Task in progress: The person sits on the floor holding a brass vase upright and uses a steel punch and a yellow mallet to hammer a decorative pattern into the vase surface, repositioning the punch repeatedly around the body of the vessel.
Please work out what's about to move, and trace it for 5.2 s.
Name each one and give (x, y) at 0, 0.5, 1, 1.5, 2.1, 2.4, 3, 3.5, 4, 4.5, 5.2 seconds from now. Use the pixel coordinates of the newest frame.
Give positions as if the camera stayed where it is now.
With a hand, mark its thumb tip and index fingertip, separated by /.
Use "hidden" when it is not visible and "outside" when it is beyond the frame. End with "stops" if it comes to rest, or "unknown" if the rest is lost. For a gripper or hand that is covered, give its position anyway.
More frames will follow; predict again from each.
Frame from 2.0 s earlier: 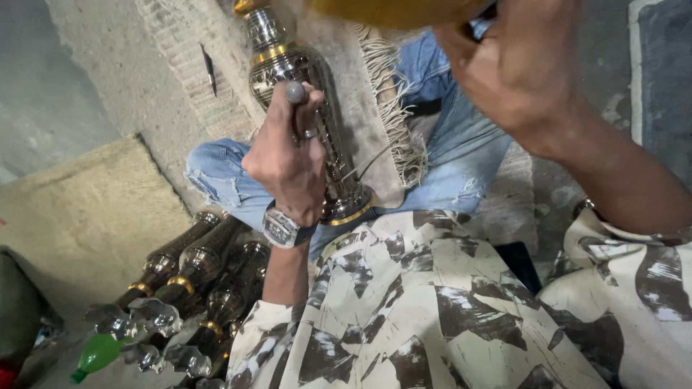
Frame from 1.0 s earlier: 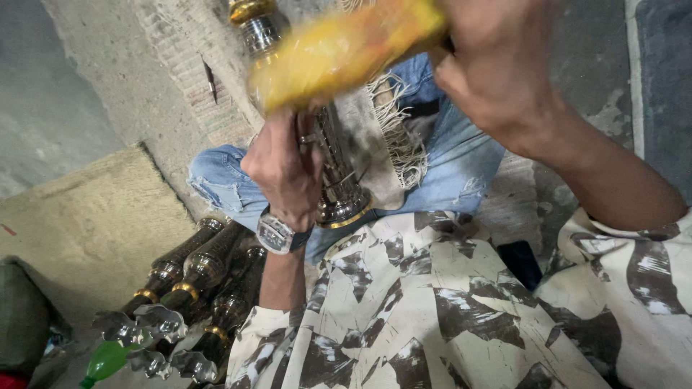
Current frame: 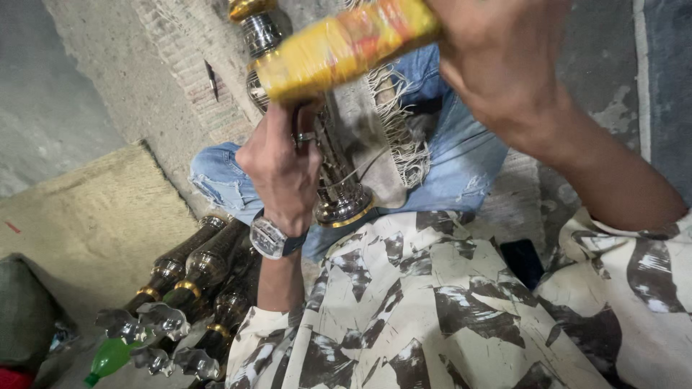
yellow taped mallet: (362, 45) (371, 30) (370, 36) (447, 13) (376, 39) (391, 13) (374, 36) (391, 20) (445, 16) (366, 33) (377, 40)
steel punch: (295, 119) (296, 102) (298, 108) (300, 96) (298, 113) (302, 91) (301, 107) (306, 92) (307, 87) (304, 105) (294, 110)
left hand: (305, 107)/(301, 85) (300, 104)/(292, 76) (301, 111)/(298, 90) (303, 106)/(293, 71) (307, 104)/(298, 73) (301, 108)/(291, 69) (309, 97)/(299, 68) (312, 108)/(298, 69) (303, 103)/(297, 63) (308, 107)/(306, 85) (303, 101)/(297, 72)
right hand: (444, 24)/(440, 15) (458, 35)/(444, 19) (456, 41)/(452, 31) (453, 44)/(454, 26) (455, 45)/(459, 25) (460, 37)/(445, 20) (457, 38)/(447, 22) (439, 35)/(442, 25) (462, 38)/(458, 28) (451, 25)/(444, 17) (459, 47)/(455, 40)

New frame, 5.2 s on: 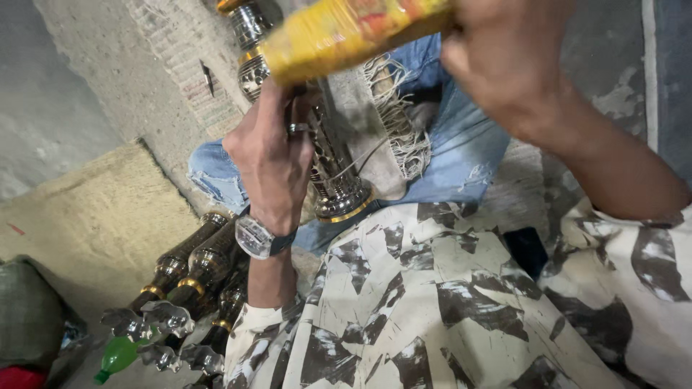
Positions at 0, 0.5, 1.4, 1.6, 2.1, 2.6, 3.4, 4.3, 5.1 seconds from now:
yellow taped mallet: (373, 28) (425, 11) (436, 14) (441, 12) (346, 41) (373, 21) (605, 67) (486, 20) outside
steel punch: (290, 104) (293, 84) (296, 94) (297, 92) (293, 111) (298, 94) (152, 179) (315, 87) (305, 88)
left hand: (299, 93)/(291, 64) (295, 100)/(287, 65) (298, 97)/(290, 69) (300, 101)/(287, 74) (300, 104)/(297, 82) (296, 101)/(292, 73) (165, 168)/(141, 164) (316, 103)/(302, 70) (309, 103)/(296, 68)
right hand: (457, 32)/(453, 26) (429, 41)/(435, 20) (454, 42)/(444, 30) (431, 23)/(449, 31) (419, 25)/(424, 16) (436, 38)/(417, 24) (514, 86)/(551, 60) (482, 44)/(515, 22) outside

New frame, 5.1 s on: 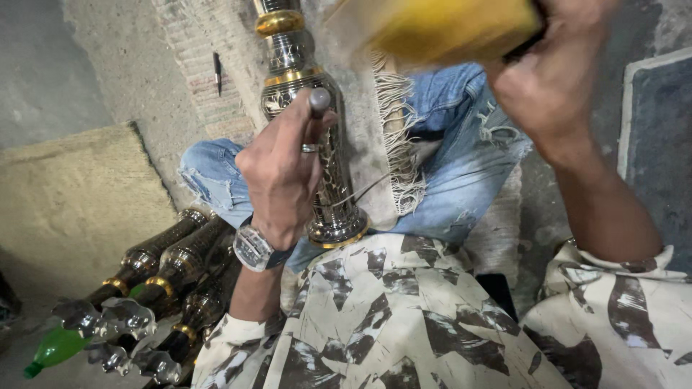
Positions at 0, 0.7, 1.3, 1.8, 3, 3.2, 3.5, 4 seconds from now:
yellow taped mallet: (454, 29) (456, 26) (344, 44) (344, 51) (340, 53) (329, 42) (305, 22) (330, 30)
steel punch: (317, 109) (320, 101) (314, 108) (313, 111) (310, 114) (314, 97) (315, 94) (318, 93)
left hand: (317, 124)/(313, 90) (314, 120)/(315, 83) (305, 130)/(311, 75) (303, 116)/(311, 78) (303, 120)/(315, 83) (306, 122)/(305, 83) (306, 126)/(308, 80) (300, 126)/(310, 85)
right hand: (508, 45)/(505, 17) (466, 56)/(464, 23) (434, 53)/(438, 45) (454, 56)/(463, 45) (453, 61)/(452, 39) (447, 56)/(455, 49) (419, 58)/(413, 42) (443, 59)/(451, 54)

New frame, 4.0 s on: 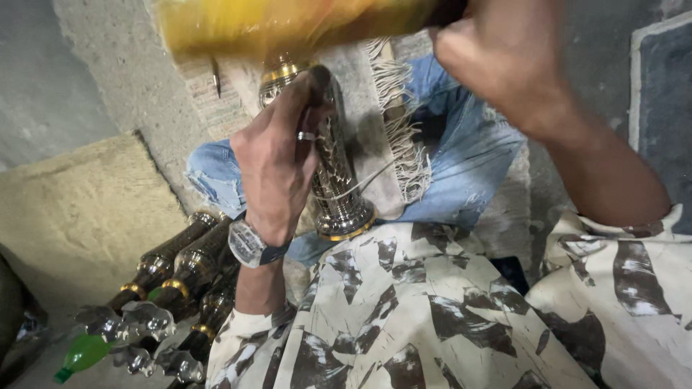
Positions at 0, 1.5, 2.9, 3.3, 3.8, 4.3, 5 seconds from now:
yellow taped mallet: (324, 22) (420, 37) (376, 29) (371, 63) (579, 129) (494, 49) (371, 54)
steel punch: (317, 86) (301, 121) (292, 112) (291, 130) (282, 95) (296, 94) (288, 127)
left hand: (301, 121)/(308, 79) (299, 133)/(299, 98) (298, 132)/(297, 103) (296, 134)/(299, 111) (307, 96)/(293, 77) (303, 98)/(292, 72) (292, 122)/(286, 86)
right hand: (441, 41)/(449, 36) (527, 51)/(548, 26) (496, 37)/(458, 18) (484, 60)/(447, 21) (499, 128)/(539, 98) (469, 99)/(488, 72) (483, 36)/(480, 33)

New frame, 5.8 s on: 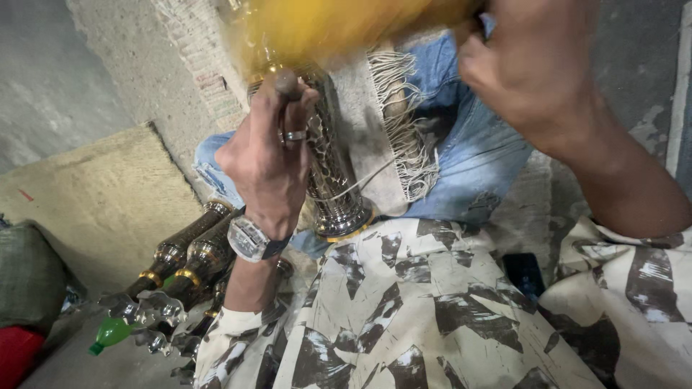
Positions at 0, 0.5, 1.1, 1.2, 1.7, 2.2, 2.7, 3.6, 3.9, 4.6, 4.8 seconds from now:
yellow taped mallet: (368, 24) (439, 8) (375, 39) (439, 13) (469, 10) (482, 9) (413, 15) outside outside (351, 27) outside
steel punch: (285, 93) (290, 91) (290, 110) (299, 87) (304, 83) (313, 82) (318, 79) (333, 69) (334, 63) (327, 86) (335, 64)
left hand: (297, 99)/(277, 68) (297, 98)/(288, 75) (305, 96)/(296, 75) (304, 102)/(295, 76) (302, 104)/(298, 76) (304, 101)/(303, 70) (301, 122)/(308, 74) (314, 108)/(316, 58) (312, 105)/(315, 56) (320, 107)/(323, 60) (315, 103)/(322, 53)
right hand: (487, 16)/(480, 12) (479, 41)/(483, 22) (480, 47)/(475, 23) (481, 45)/(477, 17) (483, 49)/(491, 19) (490, 45)/(486, 15) (474, 30)/(472, 2) (474, 25)/(470, 0) (465, 35)/(464, 23) (432, 45)/(425, 27) (476, 39)/(478, 6)

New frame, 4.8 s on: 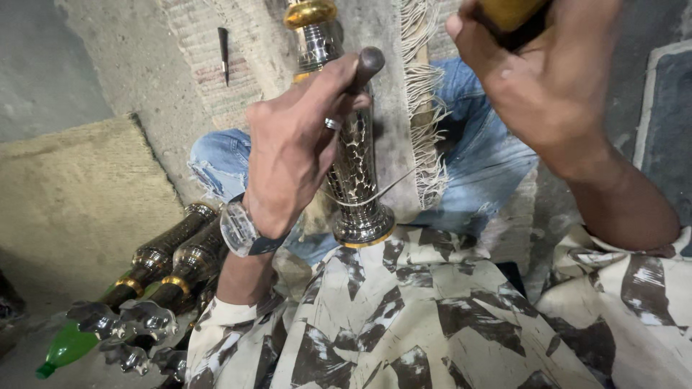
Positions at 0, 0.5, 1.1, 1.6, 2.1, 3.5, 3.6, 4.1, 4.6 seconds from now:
yellow taped mallet: (514, 16) (392, 34) (544, 20) (557, 25) (504, 32) (523, 45) (521, 39) (412, 34) (473, 17)
steel punch: (364, 69) (355, 87) (365, 69) (364, 71) (362, 72) (361, 76) (364, 75) (361, 88) (368, 79)
left hand: (336, 107)/(357, 57) (331, 112)/(351, 70) (334, 113)/(353, 58) (323, 121)/(350, 66) (322, 120)/(346, 69) (325, 119)/(356, 63) (329, 110)/(357, 61) (332, 116)/(360, 61) (333, 121)/(357, 64)
right hand: (490, 60)/(497, 30) (503, 58)/(510, 28) (515, 45)/(520, 15) (522, 69)/(544, 21) (535, 63)/(549, 9) (493, 106)/(523, 95) (502, 88)/(542, 68) (494, 59)/(505, 24) (486, 67)/(493, 20)

